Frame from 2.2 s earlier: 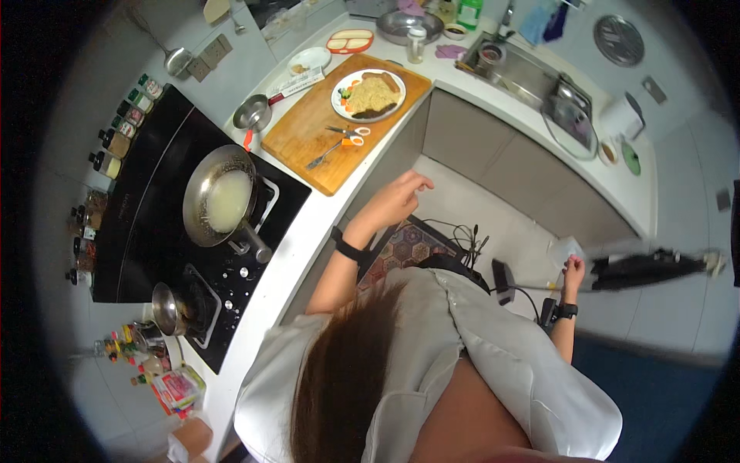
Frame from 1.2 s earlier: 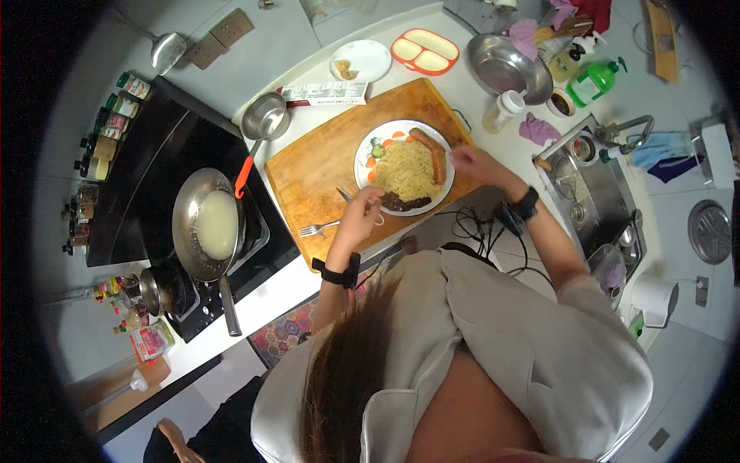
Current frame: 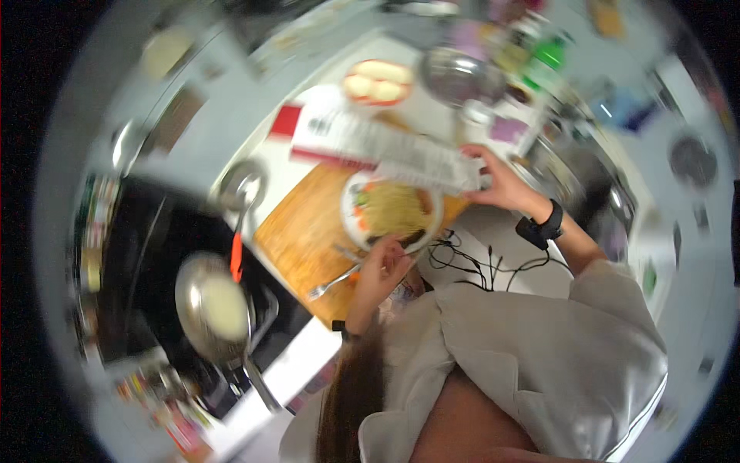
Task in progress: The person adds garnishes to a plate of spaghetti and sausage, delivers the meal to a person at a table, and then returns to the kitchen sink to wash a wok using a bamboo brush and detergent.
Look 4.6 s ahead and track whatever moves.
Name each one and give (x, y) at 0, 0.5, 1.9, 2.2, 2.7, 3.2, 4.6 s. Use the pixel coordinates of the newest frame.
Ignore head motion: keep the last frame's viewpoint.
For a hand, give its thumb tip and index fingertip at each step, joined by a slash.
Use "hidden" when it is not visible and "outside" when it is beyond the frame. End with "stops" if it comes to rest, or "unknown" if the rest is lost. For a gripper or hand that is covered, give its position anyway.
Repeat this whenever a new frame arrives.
long white and red pasta box: (379, 148) (544, 363) outside outside (447, 449) hidden hidden
green seasoning packet: hidden hidden hidden hidden (519, 450) (534, 391) hidden
left hand: (405, 260)/(399, 242) (528, 333)/(550, 319) outside outside (523, 452)/(520, 448) (531, 398)/(535, 387) (424, 267)/(421, 258)
right hand: (469, 197)/(465, 151) (543, 379)/(583, 354) (507, 461)/(526, 455) outside (445, 447)/(447, 453) (491, 444)/(501, 445) (438, 198)/(444, 193)

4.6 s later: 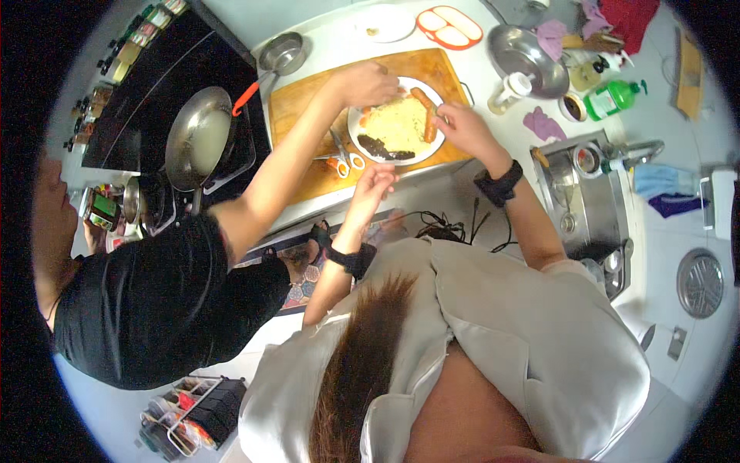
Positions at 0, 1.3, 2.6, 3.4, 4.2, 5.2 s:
green seasoning packet: hidden (385, 130) (397, 127) (398, 119) (396, 121) (401, 104)
left hand: (391, 177)/(393, 169) (381, 129)/(381, 127) (385, 131)/(388, 126) (387, 139)/(394, 126) (381, 112)/(386, 118) (383, 94)/(383, 97)
right hand: (436, 121)/(444, 121) (398, 130)/(404, 128) (400, 108)/(406, 111) (417, 97)/(419, 102) (424, 98)/(420, 106) (430, 98)/(434, 102)

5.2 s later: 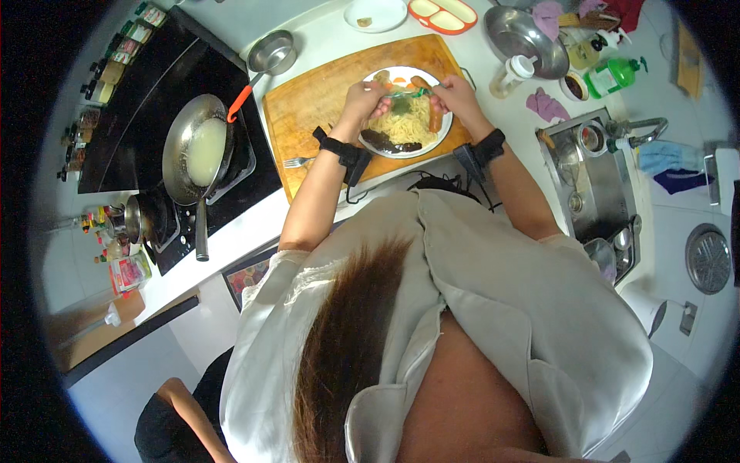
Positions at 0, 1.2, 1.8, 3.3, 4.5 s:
green seasoning packet: (405, 95) (493, 144) (480, 371) hidden hidden
left hand: (386, 87)/(385, 89) (420, 169)/(422, 156) (419, 155)/(428, 145) (477, 327)/(495, 324) (359, 182)/(365, 170)
right hand: (434, 88)/(438, 91) (495, 157)/(501, 148) (473, 369)/(474, 371) (354, 408)/(355, 404) (522, 348)/(521, 349)

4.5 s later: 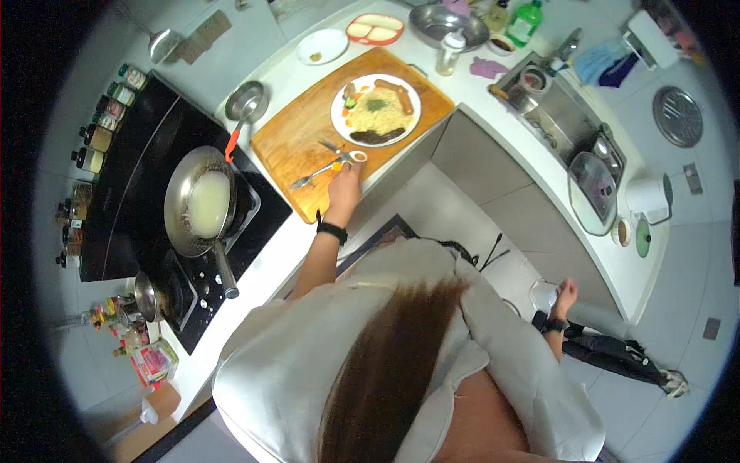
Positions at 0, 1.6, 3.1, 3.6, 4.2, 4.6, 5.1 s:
small orange wrapper scrap: (336, 167) (477, 192) hidden hidden hidden hidden hidden
left hand: (360, 179)/(361, 166) (349, 172)/(347, 165) (398, 206)/(402, 196) (432, 151)/(452, 141) (480, 113)/(487, 104) (492, 120)/(503, 110) (500, 117)/(507, 109)
right hand: (566, 280)/(565, 282) (483, 209)/(481, 206) (526, 368)/(527, 366) (659, 112)/(658, 109) unknown

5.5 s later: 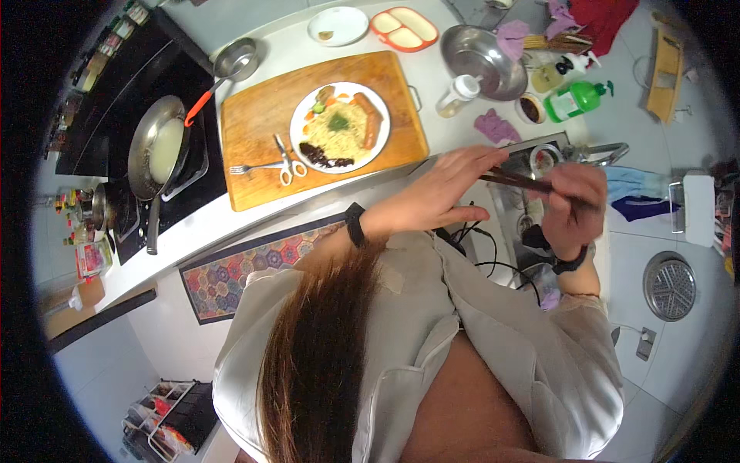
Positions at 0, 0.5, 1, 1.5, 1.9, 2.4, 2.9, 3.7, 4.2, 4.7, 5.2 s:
plate of spaghetti and sausages: (340, 127) (340, 127) (340, 127) (340, 127) (340, 126) (340, 126) (344, 125) (341, 119) (343, 132) (350, 137) (352, 148)
pair of dark chopsticks: (534, 185) (337, 139) (320, 99) (326, 86) (314, 83) (344, 66) (348, 54) (320, 20) (316, 14) outside (221, 73)
small white plate: (338, 25) (338, 25) (338, 25) (338, 25) (338, 25) (338, 25) (338, 25) (348, 27) (340, 29) (319, 20) (271, 94)
browned dumpling: (325, 94) (325, 94) (325, 94) (325, 94) (325, 94) (330, 92) (335, 83) (339, 25) (332, 25) (306, 14) (262, 88)
left hand: (486, 207)/(497, 152) (323, 160)/(315, 155) (296, 128)/(291, 130) (304, 114)/(298, 119) (304, 105)/(297, 109) (336, 95)/(325, 92) (341, 82)/(327, 80) (315, 37)/(308, 42) (315, 35)/(313, 40) (274, 34)/(277, 38) (225, 122)/(231, 113)
right hand: (552, 188)/(559, 176) (405, 96)/(404, 83) (405, 146)/(402, 149) (394, 148)/(392, 152) (392, 150)/(392, 147) (394, 147)/(391, 150) (394, 151)/(392, 153) (382, 158)/(382, 151) (377, 182)/(384, 174) (375, 179)/(375, 173) (368, 189)/(363, 180)

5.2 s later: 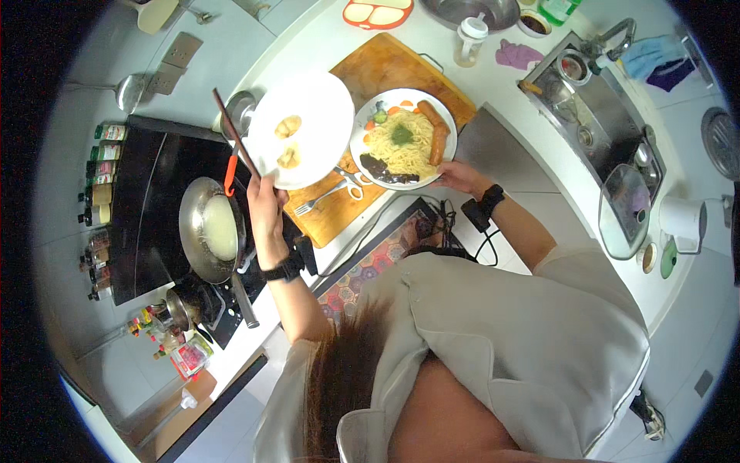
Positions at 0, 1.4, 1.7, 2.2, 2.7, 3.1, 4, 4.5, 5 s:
plate of spaghetti and sausages: (404, 139) (389, 246) (384, 285) (380, 227) (375, 227) (377, 228) (368, 226) (370, 224) (356, 217)
pair of dark chopsticks: (237, 137) (238, 65) (329, 106) (423, 61) (448, 55) (400, 3) (403, 0) (461, 21) outside
small white plate: (299, 128) (310, 107) (361, 168) (386, 128) (416, 145) (408, 71) (401, 59) (435, 78) (386, 14)
browned dumpling: (288, 126) (296, 107) (356, 165) (398, 116) (437, 127) (412, 57) (406, 46) (450, 67) (406, 8)
left hand: (269, 176)/(269, 166) (250, 120)/(261, 98) (311, 150)/(323, 139) (372, 82)/(386, 84) (397, 88)/(416, 90) (365, 44)/(382, 36) (377, 35)/(387, 35) (424, 45)/(425, 47) outside
right hand: (435, 170)/(425, 164) (384, 268)/(404, 247) (365, 295)/(382, 285) (345, 245)/(365, 242) (349, 245)/(368, 239) (349, 248)/(361, 239) (351, 243)/(368, 238) (357, 237)/(372, 233) (361, 225)/(375, 223)

